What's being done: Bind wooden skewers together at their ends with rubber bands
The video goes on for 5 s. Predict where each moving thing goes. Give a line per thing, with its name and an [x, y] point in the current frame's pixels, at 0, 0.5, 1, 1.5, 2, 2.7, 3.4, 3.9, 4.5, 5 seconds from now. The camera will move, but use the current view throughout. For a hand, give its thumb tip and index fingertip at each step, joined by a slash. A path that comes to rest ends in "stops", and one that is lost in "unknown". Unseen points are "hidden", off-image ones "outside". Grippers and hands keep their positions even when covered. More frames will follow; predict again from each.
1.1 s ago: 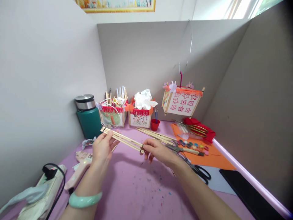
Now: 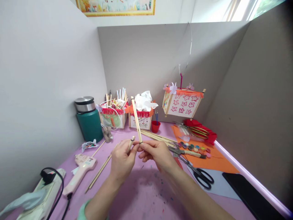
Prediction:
banded pair of wooden skewers: [130, 147] [133, 147] [123, 144] [122, 153] [124, 157] [124, 158] [129, 164] [127, 160] [124, 151] [127, 152]
banded pair of wooden skewers: [137, 120] [137, 122] [129, 125] [133, 130] [133, 129] [130, 129] [135, 133] [133, 130] [132, 147] [132, 149]
left hand: [138, 145]/[139, 144] [138, 146]/[139, 144] [134, 139]/[133, 139] [136, 140]/[134, 148] [135, 139]/[134, 147] [133, 139]/[134, 144] [136, 140]/[136, 148] [135, 140]/[135, 147] [127, 136]/[130, 136] [128, 138]/[137, 134]
right hand: [141, 144]/[137, 145] [141, 143]/[137, 145] [137, 146]/[134, 148] [138, 150]/[135, 151] [139, 152]/[137, 153] [137, 152]/[135, 150] [140, 150]/[137, 151] [140, 147]/[138, 152] [134, 166]/[133, 166] [131, 171]/[131, 172]

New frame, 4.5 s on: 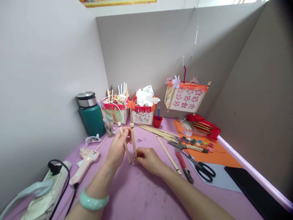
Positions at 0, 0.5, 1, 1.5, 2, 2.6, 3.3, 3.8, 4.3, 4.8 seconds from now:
banded pair of wooden skewers: [125, 144] [129, 146] [132, 144] [131, 143] [131, 142] [132, 142] stops
banded pair of wooden skewers: [168, 155] [168, 155] [168, 155] [169, 155] [144, 137] [137, 143] [139, 143] [137, 143] [134, 143] [133, 143]
left hand: [128, 130]/[132, 130] [129, 131]/[139, 128] [135, 134]/[139, 131] [135, 132]/[137, 133] [136, 134]/[138, 133] [137, 135]/[140, 134] [142, 137]/[144, 136] stops
right hand: [136, 159]/[135, 159] [134, 164]/[133, 165] [135, 163]/[134, 165] [163, 148]/[163, 147] [146, 139]/[145, 139] [138, 153]/[138, 156] [142, 158]/[139, 159] [140, 129]/[142, 131] [140, 127]/[141, 129] [143, 128]/[139, 123]

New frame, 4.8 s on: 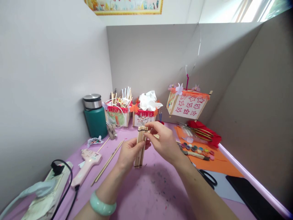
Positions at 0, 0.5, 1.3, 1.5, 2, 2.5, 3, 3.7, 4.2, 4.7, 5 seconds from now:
banded pair of wooden skewers: [137, 147] [137, 147] [138, 146] [140, 148] [142, 144] [147, 158] [144, 142] [158, 165] [161, 169] stops
banded pair of wooden skewers: [140, 147] [139, 146] [140, 146] [143, 148] [145, 145] [149, 158] [147, 142] [161, 165] [165, 170] stops
banded pair of wooden skewers: [142, 147] [142, 146] [143, 146] [145, 148] [147, 146] [152, 158] [149, 142] [165, 166] [169, 171] stops
pair of plain wooden skewers: [108, 161] [108, 161] [108, 161] [108, 161] [108, 161] [108, 161] [108, 161] [112, 157] [114, 155] [136, 150] [138, 145]
left hand: [146, 140]/[148, 139] [146, 140]/[148, 139] [145, 141]/[148, 141] [146, 146]/[148, 149] [144, 157]/[146, 157] [154, 162]/[154, 166] [146, 152]/[146, 155] [125, 149]/[126, 149] [122, 152]/[121, 154] [138, 143]/[139, 142] [137, 142]/[138, 138]
right hand: [148, 133]/[144, 127] [149, 131]/[145, 127] [144, 135]/[142, 127] [138, 141]/[134, 141] [138, 138]/[134, 140] [144, 137]/[143, 137] [143, 135]/[137, 139] [158, 148]/[162, 153] [156, 146]/[157, 150] [134, 156]/[133, 158] [138, 154]/[136, 157]

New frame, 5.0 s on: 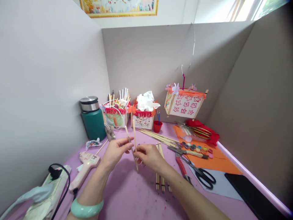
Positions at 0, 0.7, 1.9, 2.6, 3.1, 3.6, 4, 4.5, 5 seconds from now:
pair of plain wooden skewers: [134, 147] [134, 149] [136, 150] [137, 151] [137, 150] [136, 150] [136, 150] [120, 161] [121, 153]
left hand: [134, 143]/[135, 139] [135, 145]/[137, 141] [138, 145]/[140, 142] [139, 148]/[143, 144] [138, 138]/[140, 134] [139, 139]/[141, 137] [138, 139]/[141, 144] [128, 137]/[129, 142] [133, 140]/[134, 144]
right hand: [136, 155]/[134, 158] [135, 158]/[134, 162] [136, 158]/[134, 163] [137, 162]/[135, 167] [136, 161]/[135, 166] [137, 163]/[135, 166] [137, 165]/[135, 167] [140, 145]/[139, 145] [138, 142]/[137, 145]

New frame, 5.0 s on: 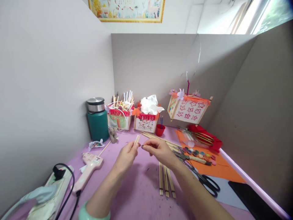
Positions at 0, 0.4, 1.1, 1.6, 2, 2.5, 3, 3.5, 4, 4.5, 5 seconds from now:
pair of plain wooden skewers: [130, 155] [134, 154] [131, 169] [135, 172] [136, 182] [140, 182] [139, 180] [138, 179] [146, 167] [145, 162] [140, 159]
small black rubber band: [142, 147] [143, 148] [153, 142] [150, 145] [149, 149] [148, 150] [149, 149] [151, 149] [150, 145] [148, 144] [152, 140]
left hand: [139, 143]/[140, 147] [145, 148]/[141, 153] [142, 143]/[146, 149] [148, 150]/[150, 155] [149, 153]/[153, 158] [150, 154]/[152, 160] [149, 153]/[152, 156] [150, 153]/[152, 156] [151, 154]/[156, 153] [151, 154]/[154, 152] [143, 145]/[146, 146]
right hand: [143, 145]/[142, 148] [145, 148]/[145, 151] [155, 145]/[151, 144] [150, 145]/[147, 145] [150, 147]/[147, 149] [150, 147]/[146, 148] [150, 146]/[148, 149] [152, 146]/[151, 150] [154, 143]/[150, 147] [152, 143]/[147, 147] [154, 142]/[150, 148]

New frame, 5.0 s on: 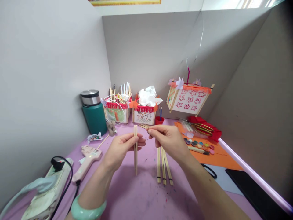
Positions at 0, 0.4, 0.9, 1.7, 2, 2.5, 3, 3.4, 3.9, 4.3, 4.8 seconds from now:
pair of plain wooden skewers: [136, 150] [134, 149] [135, 150] [136, 148] [136, 149] [136, 149] [142, 146] [141, 147] [131, 144] [129, 159] [138, 145]
small black rubber band: [148, 131] hidden hidden hidden hidden hidden [148, 137] [150, 139] [141, 132] [138, 135] [146, 137]
left hand: [139, 136]/[143, 137] [137, 135]/[139, 135] [139, 138]/[141, 137] [139, 134]/[143, 134] [139, 135]/[144, 134] [139, 135]/[143, 139] [147, 141]/[148, 150] [148, 142]/[150, 149] [138, 134]/[141, 128] [138, 134]/[140, 131] [144, 140]/[146, 134]
right hand: [150, 133]/[147, 139] [138, 166]/[140, 170] [135, 168]/[136, 171] [135, 166]/[138, 168] [136, 166]/[138, 168] [140, 166]/[139, 165] [152, 144]/[144, 131] [153, 140]/[151, 136] [149, 131]/[148, 130] [143, 135]/[141, 138] [146, 135]/[149, 139]

